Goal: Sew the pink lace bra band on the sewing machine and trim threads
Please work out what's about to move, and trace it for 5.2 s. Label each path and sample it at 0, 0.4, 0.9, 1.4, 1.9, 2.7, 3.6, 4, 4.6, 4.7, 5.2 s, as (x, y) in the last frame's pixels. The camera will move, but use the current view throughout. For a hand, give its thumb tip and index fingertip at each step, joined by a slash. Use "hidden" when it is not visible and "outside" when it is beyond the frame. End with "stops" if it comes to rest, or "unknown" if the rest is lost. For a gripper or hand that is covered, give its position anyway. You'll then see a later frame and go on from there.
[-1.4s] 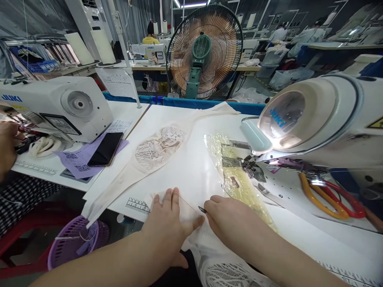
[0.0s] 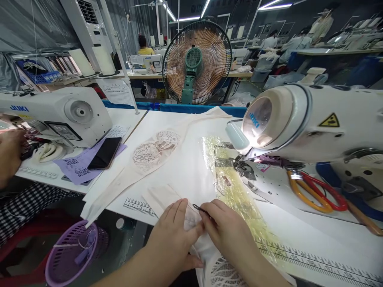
pale pink lace bra: (206, 254) (205, 252) (208, 250) (207, 250) (211, 250) (215, 258) (218, 259) (222, 259) (231, 265) stops
small black thread snips: (202, 210) (195, 207) (209, 221) (201, 212) (222, 226) (211, 219) (224, 227) (237, 234) (235, 233) (241, 237) (246, 240)
left hand: (203, 273)/(205, 220) (201, 269)/(204, 224) (202, 266)/(207, 219) (201, 268)/(203, 220) (190, 264)/(204, 221) outside/(222, 234) (201, 276)/(221, 233) (206, 269)/(219, 233) (225, 256)/(230, 237) stops
right hand: (205, 210)/(200, 216) (197, 206)/(194, 212) (216, 222)/(215, 233) (205, 212)/(203, 221) (228, 227)/(227, 241) (219, 222)/(217, 231) (236, 232)/(234, 243) (248, 238)/(245, 250) (245, 238)/(248, 253) (250, 242)/(252, 256) (257, 246)/(257, 260)

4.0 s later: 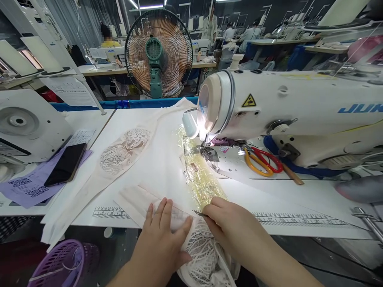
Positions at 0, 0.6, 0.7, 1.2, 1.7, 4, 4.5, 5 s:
pale pink lace bra: (193, 241) (198, 244) (199, 244) (199, 244) (191, 241) hidden (196, 228) (185, 218)
small black thread snips: (202, 214) (201, 215) (206, 216) (210, 218) (211, 215) (205, 216) (214, 208) (195, 203)
left hand: (181, 254)/(189, 219) (192, 238)/(197, 220) (191, 237)/(196, 220) (192, 237)/(196, 219) (177, 222)/(189, 208) unknown
right hand: (210, 216)/(209, 227) (209, 217)/(211, 229) (213, 219)/(214, 230) (218, 221)/(219, 232) (213, 217)/(212, 226) (205, 226)/(204, 223) (215, 215)/(216, 221) (199, 204)/(197, 211)

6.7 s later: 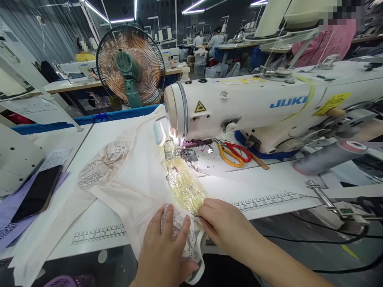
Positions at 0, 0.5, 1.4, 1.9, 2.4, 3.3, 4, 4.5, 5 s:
pale pink lace bra: (177, 226) (162, 222) (160, 219) (160, 218) (159, 222) (160, 223) (167, 231) (160, 232) (167, 230)
small black thread snips: (198, 215) (206, 219) (206, 222) (210, 225) (214, 218) (214, 231) (160, 197) (164, 197) (167, 196)
left hand: (191, 256)/(189, 219) (196, 273)/(199, 224) (191, 267)/(200, 225) (182, 265)/(199, 225) (201, 278)/(200, 226) (186, 273)/(197, 227) (165, 243)/(168, 223) (154, 232)/(155, 213) (159, 235)/(160, 215)
right hand: (203, 217)/(204, 227) (209, 220)/(207, 228) (211, 223)/(212, 234) (218, 229)/(217, 239) (217, 222)/(206, 215) (217, 231)/(211, 235) (164, 204)/(166, 210) unknown

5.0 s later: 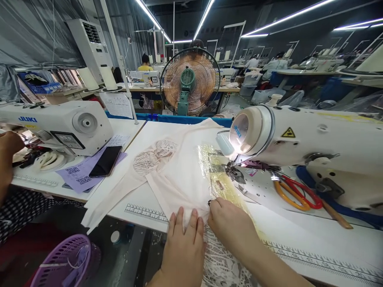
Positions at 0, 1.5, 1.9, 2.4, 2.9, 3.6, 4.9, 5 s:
pale pink lace bra: (206, 235) (206, 232) (210, 234) (211, 234) (210, 233) (210, 234) (216, 227) (218, 232)
small black thread snips: (210, 203) (214, 189) (223, 211) (213, 207) (213, 211) (223, 211) (227, 199) (228, 202)
left hand: (199, 236)/(202, 218) (201, 222)/(198, 204) (201, 224)/(206, 207) (198, 225)/(206, 211) (198, 225)/(207, 211) (197, 224)/(207, 212) (199, 217)/(207, 209) (199, 219)/(209, 209)
right hand: (218, 211)/(214, 217) (218, 197)/(215, 202) (227, 212)/(217, 200) (219, 208)/(211, 209) (225, 213)/(219, 220) (233, 212)/(225, 216) (232, 209)/(229, 209) (231, 209)/(229, 213)

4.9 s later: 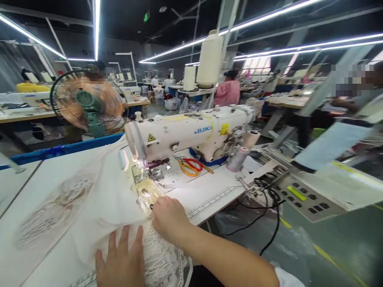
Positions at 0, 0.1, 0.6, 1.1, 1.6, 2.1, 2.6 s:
pale pink lace bra: (150, 243) (152, 246) (153, 245) (155, 249) (156, 248) (155, 246) (153, 244)
small black thread snips: (153, 207) (154, 210) (155, 202) (162, 218) (158, 222) (157, 217) hidden
left hand: (131, 247)/(141, 229) (133, 249)/(142, 229) (138, 250)/(143, 229) (143, 250)/(152, 225) (141, 254)/(153, 225) (140, 252)/(151, 226) (135, 247)/(146, 227)
right hand: (157, 214)/(157, 215) (156, 215)/(157, 219) (158, 208)/(156, 213) (165, 219)/(157, 215) (163, 222)/(157, 227) (166, 218)/(157, 220) (159, 212)/(157, 212)

